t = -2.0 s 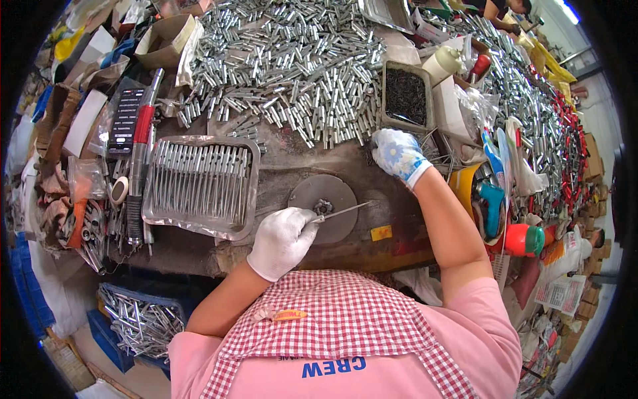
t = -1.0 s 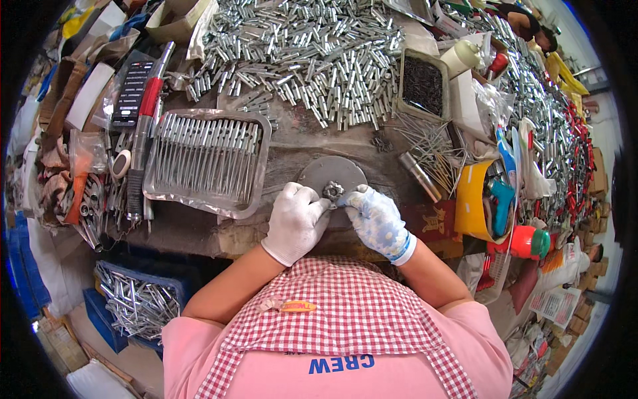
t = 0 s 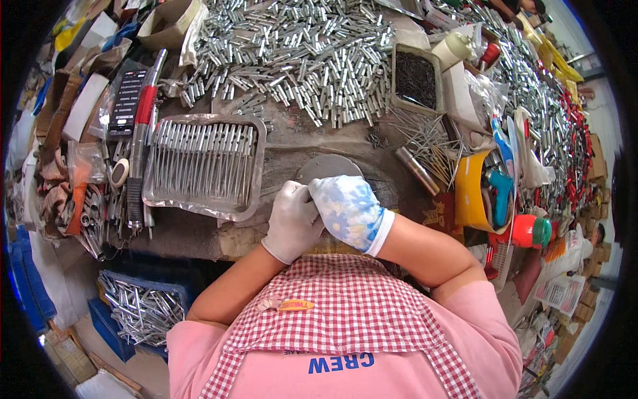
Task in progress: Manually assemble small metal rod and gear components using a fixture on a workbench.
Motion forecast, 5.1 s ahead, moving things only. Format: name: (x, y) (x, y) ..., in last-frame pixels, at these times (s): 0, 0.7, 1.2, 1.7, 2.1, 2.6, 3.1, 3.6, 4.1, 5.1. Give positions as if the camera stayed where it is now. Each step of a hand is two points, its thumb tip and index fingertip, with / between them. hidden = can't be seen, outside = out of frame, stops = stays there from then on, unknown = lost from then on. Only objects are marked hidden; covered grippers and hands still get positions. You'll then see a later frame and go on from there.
thick steel cylinder tool: (417, 171) (417, 171) (417, 171) (372, 211) (410, 197) (423, 191) stops
thin metal rod with sleeve: hidden (330, 204) (348, 201) (340, 200) (343, 201) (324, 216) (251, 186) (167, 142) hidden hidden
left hand: (327, 215)/(324, 205) (324, 211)/(327, 203) (325, 210)/(327, 205) (322, 208)/(323, 200) (320, 209)/(320, 206) (323, 217)/(318, 212) (247, 178)/(247, 171) (166, 143)/(165, 141) (197, 119)/(190, 116) (322, 197)/(316, 196)
right hand: (323, 204)/(323, 196) (343, 218)/(336, 194) (415, 185)/(430, 155) (368, 229)/(370, 190) (399, 216)/(414, 181) (338, 225)/(334, 214) (332, 237)/(343, 146) (412, 135)/(414, 130) (427, 133)/(426, 123) (364, 205)/(364, 197)

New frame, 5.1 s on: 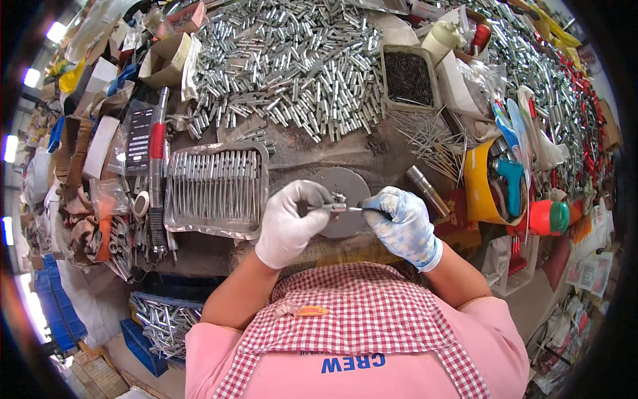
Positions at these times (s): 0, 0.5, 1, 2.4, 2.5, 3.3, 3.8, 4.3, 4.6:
thick steel cylinder tool: (428, 192) (428, 192) (428, 192) (428, 192) (428, 192) (428, 192) (428, 192) (373, 225) (367, 226)
short silver metal sleeve: (333, 207) (340, 223) (346, 222) (340, 217) stops
thin metal rod: (358, 209) (356, 221) (359, 220) (350, 213) (345, 215) hidden hidden (370, 206) (372, 203)
left hand: (324, 211)/(318, 211) (332, 231)/(335, 219) (337, 232)/(342, 219) (333, 225)/(335, 216) stops
right hand: (367, 213)/(366, 206) (368, 227)/(365, 218) (371, 227)/(366, 217) (359, 223)/(355, 214) (352, 223)/(347, 215) (352, 210)/(355, 200) (358, 232)/(352, 208) (380, 242)/(373, 206) (373, 242)/(375, 206)

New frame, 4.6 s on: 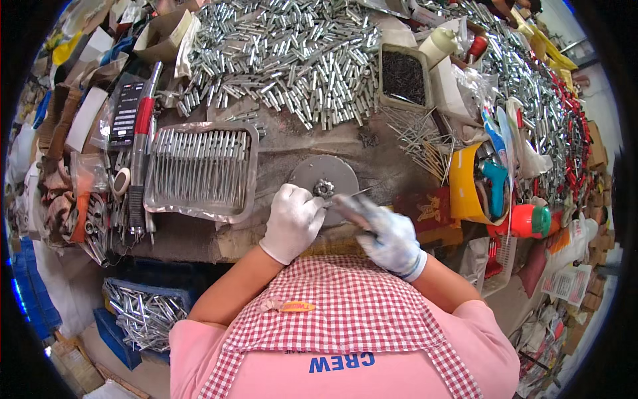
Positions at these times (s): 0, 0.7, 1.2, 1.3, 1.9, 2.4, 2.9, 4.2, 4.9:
thick steel cylinder tool: (355, 213) (422, 171) stops
short silver metal sleeve: (326, 203) (294, 197) (170, 155) (157, 153) hidden hidden hidden hidden hidden
thin metal rod: (359, 193) (325, 204) (178, 172) hidden hidden hidden hidden hidden hidden
short silver metal sleeve: hidden hidden hidden hidden hidden hidden (305, 159) (322, 193) (324, 204)
thin metal rod: hidden hidden hidden hidden hidden (385, 147) (352, 182) (349, 189) (332, 202)
left hand: (319, 211)/(323, 202) (308, 199)/(302, 189) (175, 169)/(170, 152) (159, 165)/(155, 153) (174, 147)/(167, 147) (266, 92)/(259, 81) (300, 163)/(302, 152) (315, 201)/(315, 191) (319, 213)/(321, 203)
right hand: (358, 231)/(362, 194) (329, 214)/(327, 207) (376, 122)/(380, 119) (376, 116)/(381, 117) (398, 112)/(396, 102) (388, 152)/(383, 140) (357, 186)/(356, 178) (365, 135)/(370, 129) (339, 214)/(334, 204)

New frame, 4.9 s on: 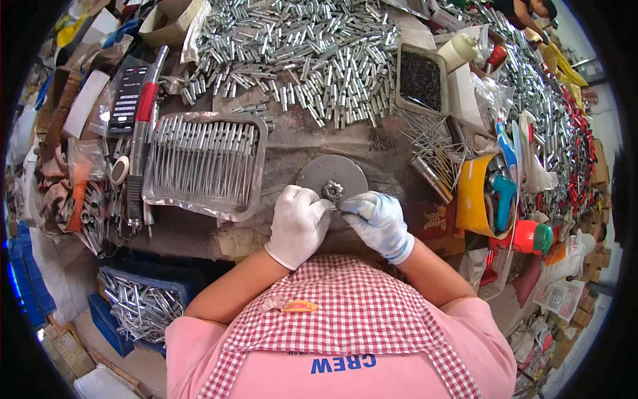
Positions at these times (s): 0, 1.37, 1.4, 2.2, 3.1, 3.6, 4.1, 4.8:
thick steel cylinder tool: (432, 179) (432, 179) (432, 179) (360, 219) (371, 217) (433, 178) stops
short silver metal sleeve: (331, 206) (331, 205) (330, 204) (332, 205) (334, 204) (315, 211) (158, 139) hidden
thin metal rod: (340, 204) hidden hidden (366, 199) (371, 197) (344, 211) (162, 162) hidden
left hand: (325, 214)/(329, 206) (324, 213)/(328, 205) (325, 213)/(328, 205) (325, 212)/(328, 205) (327, 207)/(329, 201) (328, 213)/(326, 209) (166, 150)/(161, 135) (186, 126)/(177, 105)
right hand: (346, 217)/(341, 207) (338, 213)/(338, 205) (338, 213)/(337, 204) (372, 241)/(373, 203) (370, 234)/(375, 203) (353, 219)/(349, 206) (421, 132)/(434, 126) (439, 130)/(437, 123)

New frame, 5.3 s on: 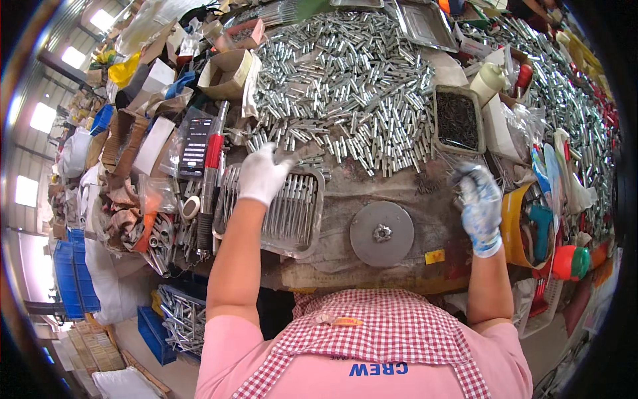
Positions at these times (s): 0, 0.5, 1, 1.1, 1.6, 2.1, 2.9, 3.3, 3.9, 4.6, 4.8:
short silver metal sleeve: hidden hidden (359, 211) (374, 235) (385, 253) (387, 254) (377, 245) (377, 249) (377, 248) (370, 248) (371, 247)
thin metal rod: hidden (430, 197) (393, 230) (394, 238) (397, 253) (397, 255) (405, 240) (398, 240) hidden hidden hidden
left hand: (291, 162)/(273, 152) (309, 149)/(302, 150) (355, 220)/(364, 180) (362, 239)/(372, 202) (379, 257)/(389, 242) (375, 262)/(384, 250) (371, 253)/(372, 246) (370, 256)/(372, 249) (372, 258)/(374, 248) (370, 255)/(373, 248) (369, 253)/(370, 248)
right hand: (464, 178)/(458, 165) (435, 205)/(426, 191) (405, 236)/(397, 225) (404, 242)/(398, 231) (408, 255)/(403, 247) (405, 261)/(402, 250) (441, 175)/(443, 174) (420, 227)/(407, 209) (385, 257)/(382, 249) (381, 250)/(384, 247) (383, 250)/(384, 243)

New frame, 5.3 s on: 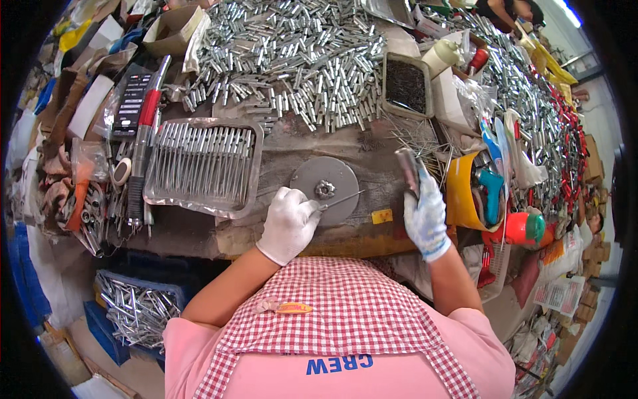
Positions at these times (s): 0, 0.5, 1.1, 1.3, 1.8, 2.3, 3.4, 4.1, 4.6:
thick steel cylinder tool: (410, 174) (346, 219) (385, 198) stops
short silver metal sleeve: (320, 208) (319, 207) (299, 202) (262, 177) hidden hidden hidden hidden hidden
thin metal rod: (345, 198) (355, 201) (329, 213) (294, 206) hidden hidden hidden hidden hidden
left hand: (316, 212)/(317, 205) (316, 213)/(315, 208) (312, 206)/(309, 192) (274, 189)/(270, 163) (185, 145)/(180, 147) (241, 116)/(238, 109) (296, 117)/(298, 114) (314, 202)/(320, 194) (322, 210)/(328, 201)
right hand: (406, 194)/(421, 159) (357, 238)/(354, 204) (333, 226)/(331, 212) (347, 191)/(346, 177) (426, 136)/(431, 136) (404, 154)/(411, 145) (391, 136)/(389, 137) (353, 201)/(351, 193) (349, 210)/(349, 205)

